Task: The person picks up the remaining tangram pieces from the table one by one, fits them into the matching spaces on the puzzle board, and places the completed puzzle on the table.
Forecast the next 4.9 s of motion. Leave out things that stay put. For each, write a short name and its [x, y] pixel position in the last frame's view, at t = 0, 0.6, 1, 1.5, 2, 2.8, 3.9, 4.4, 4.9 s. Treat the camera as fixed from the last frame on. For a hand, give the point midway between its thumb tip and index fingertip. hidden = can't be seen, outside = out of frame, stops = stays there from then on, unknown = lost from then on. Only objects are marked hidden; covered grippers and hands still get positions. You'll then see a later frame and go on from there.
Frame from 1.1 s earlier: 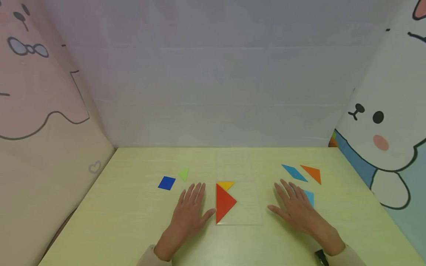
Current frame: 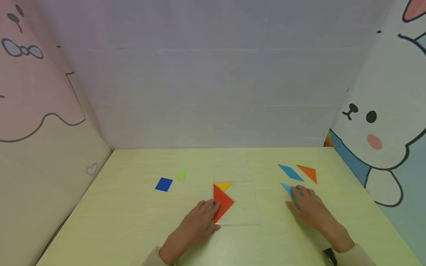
large light blue triangle: [297, 194] [297, 194] [299, 195] [299, 195] [300, 195] [298, 197] [285, 196] [275, 196] [266, 198]
right hand: [288, 196] [295, 196] [297, 196] [299, 194] [300, 194] [299, 193] [285, 188] [274, 189] [266, 191]

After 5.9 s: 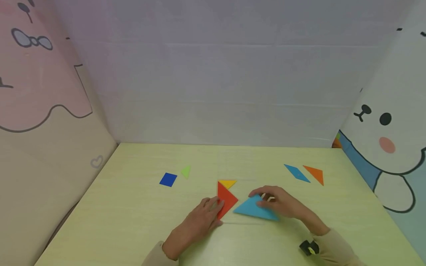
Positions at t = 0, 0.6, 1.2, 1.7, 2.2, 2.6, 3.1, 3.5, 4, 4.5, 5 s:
large light blue triangle: [256, 209] [248, 212] [243, 213] stops
right hand: [253, 200] [244, 204] [239, 206] [237, 206] [237, 205] [238, 205] [238, 207] [238, 207] [238, 207] [242, 204] [253, 196]

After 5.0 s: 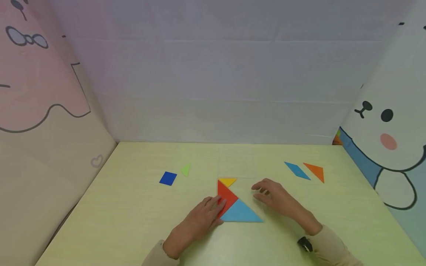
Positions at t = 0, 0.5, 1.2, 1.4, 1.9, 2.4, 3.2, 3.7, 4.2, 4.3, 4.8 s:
right hand: [253, 194] [263, 186] [277, 179] [281, 177] [289, 174] [295, 171] stops

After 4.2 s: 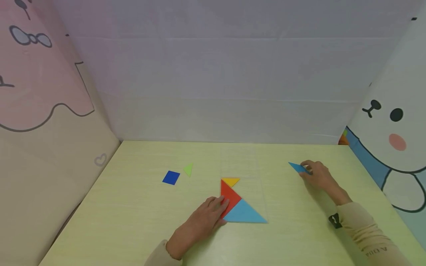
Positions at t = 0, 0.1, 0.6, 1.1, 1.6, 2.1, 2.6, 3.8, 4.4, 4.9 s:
blue parallelogram: [301, 169] [301, 169] [301, 169] [302, 170] [302, 172] [302, 173] [298, 174] [289, 181] [282, 183] [277, 186]
right hand: [301, 169] [301, 169] [301, 170] [301, 170] [302, 169] [300, 169] [297, 170] [287, 176] [281, 180] [276, 182]

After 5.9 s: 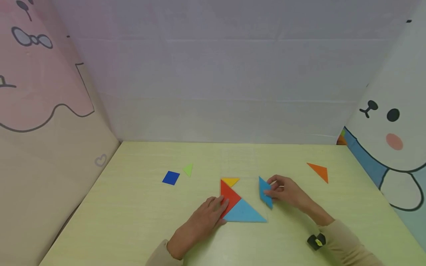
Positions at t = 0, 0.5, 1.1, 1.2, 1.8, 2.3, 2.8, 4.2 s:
blue parallelogram: [266, 193] [262, 197] [260, 199] [259, 200] [259, 202] stops
right hand: [265, 190] [261, 194] [258, 197] [258, 197] [258, 200] stops

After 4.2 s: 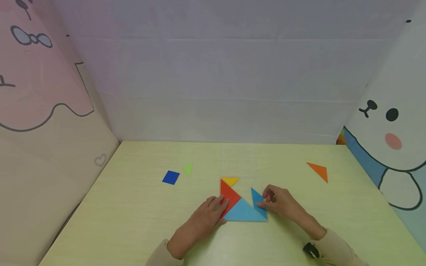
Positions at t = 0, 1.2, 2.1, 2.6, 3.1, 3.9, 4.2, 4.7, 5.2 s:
left hand: [226, 212] [226, 212] [220, 200] [213, 194] [201, 186] [187, 177] [182, 175] [177, 175] [172, 174]
right hand: [259, 202] [256, 207] [256, 212] [257, 213] unknown

